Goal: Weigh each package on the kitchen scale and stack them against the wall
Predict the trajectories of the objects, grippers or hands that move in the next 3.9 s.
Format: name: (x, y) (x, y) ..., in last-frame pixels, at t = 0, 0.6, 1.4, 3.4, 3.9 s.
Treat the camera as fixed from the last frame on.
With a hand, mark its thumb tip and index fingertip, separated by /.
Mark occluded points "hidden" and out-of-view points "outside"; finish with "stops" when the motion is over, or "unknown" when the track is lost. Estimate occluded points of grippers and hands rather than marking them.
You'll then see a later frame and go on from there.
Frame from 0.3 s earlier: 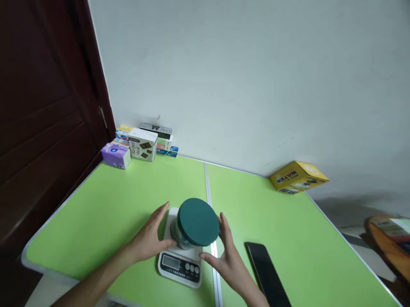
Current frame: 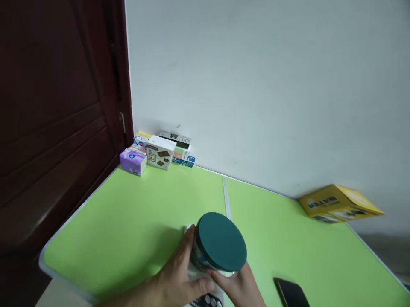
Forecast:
green lidded jar: (217, 247) (156, 163) (152, 163) stops
yellow box: (336, 205) (336, 205) (336, 205) hidden (253, 239)
left hand: (209, 283)/(193, 225) (152, 171)/(145, 162) (153, 176)/(148, 164) unknown
right hand: (210, 262)/(217, 238) (152, 170)/(163, 156) (158, 180)/(166, 167) unknown

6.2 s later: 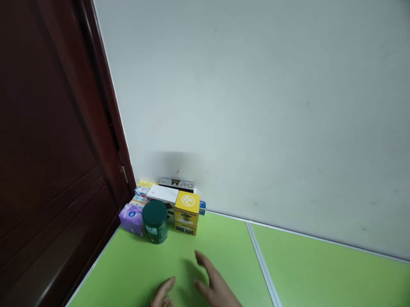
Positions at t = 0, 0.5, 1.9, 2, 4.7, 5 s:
green lidded jar: (155, 222) (155, 222) outside outside outside outside

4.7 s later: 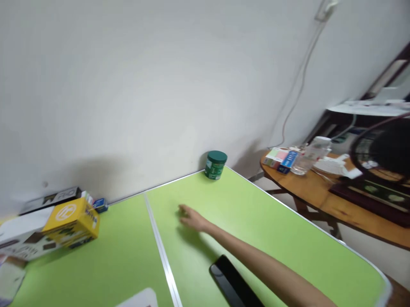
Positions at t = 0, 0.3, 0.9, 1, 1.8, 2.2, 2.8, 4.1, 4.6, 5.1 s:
yellow box: (72, 223) (72, 223) (72, 223) (67, 229) (87, 252) outside outside (200, 166) stops
right hand: (182, 221)/(179, 207) outside (78, 243)/(65, 226) (83, 236)/(68, 221) (99, 269)/(105, 224) outside/(102, 286) outside/(145, 271) (204, 183)/(211, 174) (213, 178)/(223, 171) (216, 180)/(219, 173)

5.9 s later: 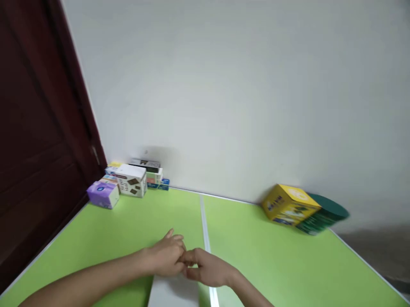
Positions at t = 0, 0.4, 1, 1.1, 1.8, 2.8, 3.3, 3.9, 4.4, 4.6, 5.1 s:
white Super Meal box: (131, 181) (131, 181) (129, 176) (129, 177) (161, 210) (160, 271) (240, 226) (261, 192) stops
left hand: (183, 264)/(182, 272) (134, 198)/(138, 179) (128, 186)/(133, 173) (127, 188)/(132, 174) (143, 220)/(150, 191) (140, 291)/(148, 235) (235, 239)/(223, 214) (259, 201)/(251, 187) (256, 198)/(250, 186) (256, 198)/(251, 186) (254, 203)/(250, 190)
right hand: (187, 272)/(180, 277) (144, 205)/(141, 188) (137, 184)/(137, 177) (137, 184)/(137, 177) (174, 222)/(173, 205) outside/(205, 253) (270, 256)/(266, 237) (283, 222)/(296, 215) (282, 222)/(294, 213) stops

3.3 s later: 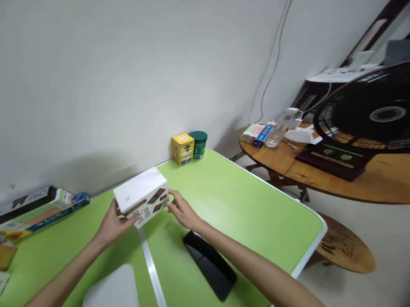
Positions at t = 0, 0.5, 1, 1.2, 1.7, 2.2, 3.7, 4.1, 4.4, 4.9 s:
white Super Meal box: (142, 197) (164, 154) (165, 151) (164, 151) (165, 151) (164, 151) (165, 152) (166, 153) stops
left hand: (138, 213)/(128, 198) (163, 161)/(156, 154) (163, 160)/(157, 153) (163, 160)/(158, 153) (164, 164)/(159, 156) (162, 167)/(158, 159) (163, 168)/(158, 160) (162, 169)/(155, 161) (161, 191)/(162, 183) (67, 287)/(72, 279)
right hand: (167, 203)/(164, 190) (184, 165)/(189, 154) (184, 164)/(188, 154) (184, 164)/(188, 153) stops

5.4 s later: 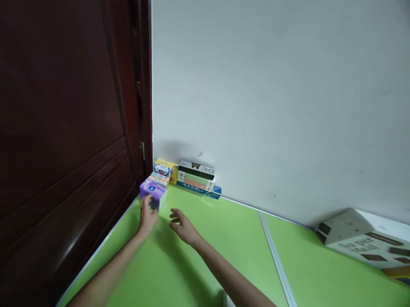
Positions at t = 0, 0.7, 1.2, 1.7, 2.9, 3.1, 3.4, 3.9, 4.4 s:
purple tissue pack: (153, 194) (185, 232) outside outside outside outside hidden outside outside
left hand: (154, 212)/(154, 196) (169, 241)/(166, 218) outside/(229, 271) outside/(219, 302) outside/(262, 297) outside/(326, 303) outside unknown
right hand: (170, 225)/(169, 211) (193, 245)/(193, 223) outside/(309, 305) outside outside outside outside outside outside

